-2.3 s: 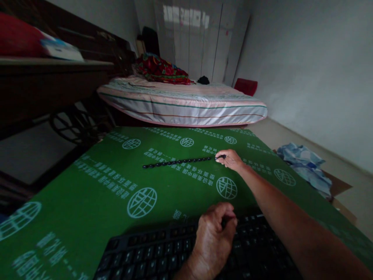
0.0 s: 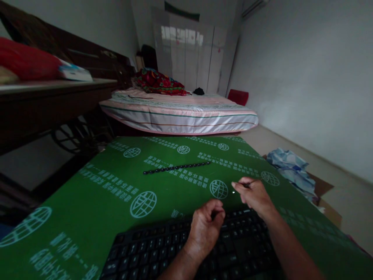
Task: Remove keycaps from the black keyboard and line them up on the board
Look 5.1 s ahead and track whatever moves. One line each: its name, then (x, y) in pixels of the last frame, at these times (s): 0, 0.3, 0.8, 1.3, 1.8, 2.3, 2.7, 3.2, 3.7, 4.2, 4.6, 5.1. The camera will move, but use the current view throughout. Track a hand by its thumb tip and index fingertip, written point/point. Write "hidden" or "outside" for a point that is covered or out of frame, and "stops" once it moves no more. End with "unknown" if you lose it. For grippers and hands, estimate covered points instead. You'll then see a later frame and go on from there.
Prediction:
black-handled wire keycap puller: (247, 185) (246, 186) (238, 195) (238, 195) (243, 201) (243, 200) (245, 199) (247, 198) (254, 196) (258, 196) (263, 189) (248, 205)
left hand: (222, 213)/(225, 209) (222, 213)/(224, 209) (221, 209)/(224, 206) (222, 210)/(225, 206) (224, 210)/(226, 206) (224, 210)/(227, 207) (225, 213)/(229, 206) (235, 215)/(239, 217) (234, 210)/(240, 208) (235, 208)/(239, 207) (236, 207)/(234, 202) (238, 208)/(236, 204)
right hand: (232, 183)/(239, 192) (232, 184)/(241, 195) (226, 200)/(236, 209) (227, 200)/(237, 209) (232, 204)/(240, 214) (236, 204)/(234, 206) (237, 203)/(234, 203) (238, 202)/(235, 201) (239, 197)/(240, 205) (245, 196)/(241, 201) (253, 185)/(244, 178) (236, 207)/(230, 200)

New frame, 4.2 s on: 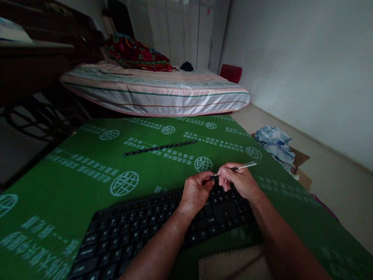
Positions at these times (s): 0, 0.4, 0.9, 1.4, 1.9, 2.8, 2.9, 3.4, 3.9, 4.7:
black-handled wire keycap puller: (234, 169) (240, 162) (225, 178) (224, 178) (210, 144) (203, 140) (202, 140) (202, 140) (202, 140) (233, 146)
black keycap: (213, 178) (211, 176) (211, 176) (210, 177) (203, 145) (197, 142) (197, 142) (197, 142) (197, 142) (200, 140)
left hand: (213, 182)/(218, 180) (214, 180)/(213, 176) stops
right hand: (221, 169)/(219, 175) (231, 159)/(224, 154) (214, 181)/(208, 175) (212, 180)/(211, 178) (203, 148)/(203, 147) (198, 145)/(197, 144) (198, 145)/(197, 143) (198, 145)/(197, 143) (198, 145)/(197, 142) (223, 145)/(222, 151)

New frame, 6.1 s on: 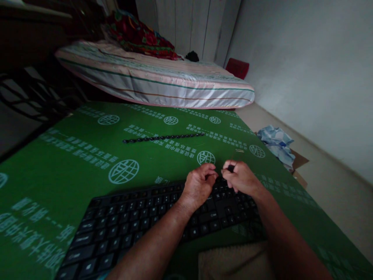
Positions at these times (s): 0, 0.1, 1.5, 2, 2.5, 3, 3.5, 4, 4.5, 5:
black-handled wire keycap puller: (231, 168) (230, 168) (232, 170) (233, 170) (233, 170) (232, 172) (236, 168) (240, 167) (244, 163) (235, 172)
left hand: (214, 176)/(217, 170) (215, 179)/(220, 175) (223, 180)/(223, 182) (224, 180)/(223, 182) (224, 180)/(224, 182) (219, 180)/(223, 182) (222, 179)/(224, 181) (222, 177)/(226, 177) (221, 173)/(222, 171) (221, 170)/(219, 168)
right hand: (223, 173)/(225, 176) (223, 174)/(224, 176) (227, 174)/(225, 172) (227, 174)/(227, 172) (227, 174)/(226, 173) (226, 175)/(225, 173) (228, 171)/(228, 170) (227, 169)/(228, 174) (233, 161)/(226, 157) (222, 174)/(219, 166)

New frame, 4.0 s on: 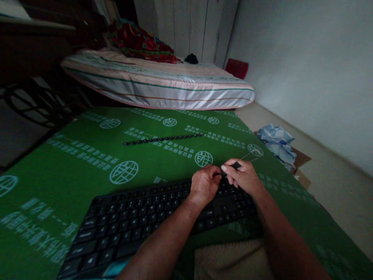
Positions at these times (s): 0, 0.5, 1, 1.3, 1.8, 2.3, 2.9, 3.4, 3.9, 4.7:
black-handled wire keycap puller: (235, 166) (239, 162) (230, 171) (228, 173) (220, 144) (209, 135) stops
black keycap: hidden (215, 170) (214, 165) (214, 167) (211, 144) (204, 136) stops
left hand: (218, 176)/(223, 176) (217, 172)/(218, 170) (216, 169)/(215, 167) (217, 170)/(215, 168) (214, 173)/(216, 169) (216, 178)/(219, 178) (215, 179)/(219, 180) stops
right hand: (223, 168)/(224, 173) (228, 160)/(222, 156) (218, 172)/(215, 165) (216, 174)/(214, 170) (211, 147)/(211, 145) (203, 139)/(203, 137) stops

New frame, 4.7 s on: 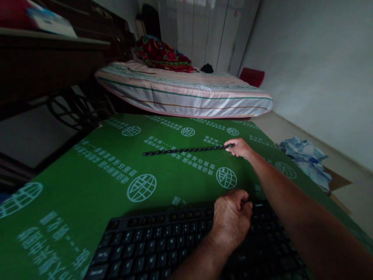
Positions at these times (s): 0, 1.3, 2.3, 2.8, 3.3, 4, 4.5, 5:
black-handled wire keycap puller: (231, 145) (324, 247) outside hidden hidden hidden outside (124, 272)
left hand: (248, 205)/(252, 209) (258, 179)/(260, 181) outside unknown
right hand: (226, 150)/(223, 146) (296, 232)/(288, 222) outside outside outside outside outside outside/(108, 278)

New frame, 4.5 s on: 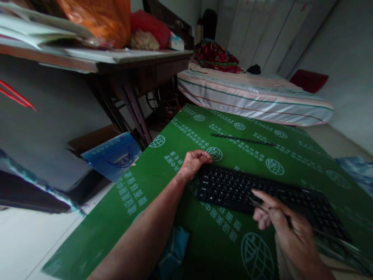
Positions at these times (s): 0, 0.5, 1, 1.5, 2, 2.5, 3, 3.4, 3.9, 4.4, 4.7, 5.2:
black-handled wire keycap puller: (287, 221) (233, 169) (218, 167) (216, 170) (214, 171) (212, 172) (209, 173) (211, 171) (214, 169) (214, 170) (216, 170) (217, 169)
left hand: (212, 158)/(212, 158) (211, 157)/(211, 160) (212, 160)/(211, 163) (211, 160)/(212, 162) (207, 158)/(207, 161) (197, 172)/(202, 174) (205, 181)/(206, 181) (206, 182)/(209, 182) stops
right hand: (269, 208)/(254, 193) (219, 167)/(220, 173) (205, 168)/(209, 178) (204, 173)/(207, 175) (202, 173)/(203, 178) (203, 172)/(205, 177) (202, 173)/(204, 178) (204, 172)/(206, 177) (203, 173)/(207, 177) (206, 174)/(207, 173) (208, 174)/(210, 172) (210, 173)/(212, 171)

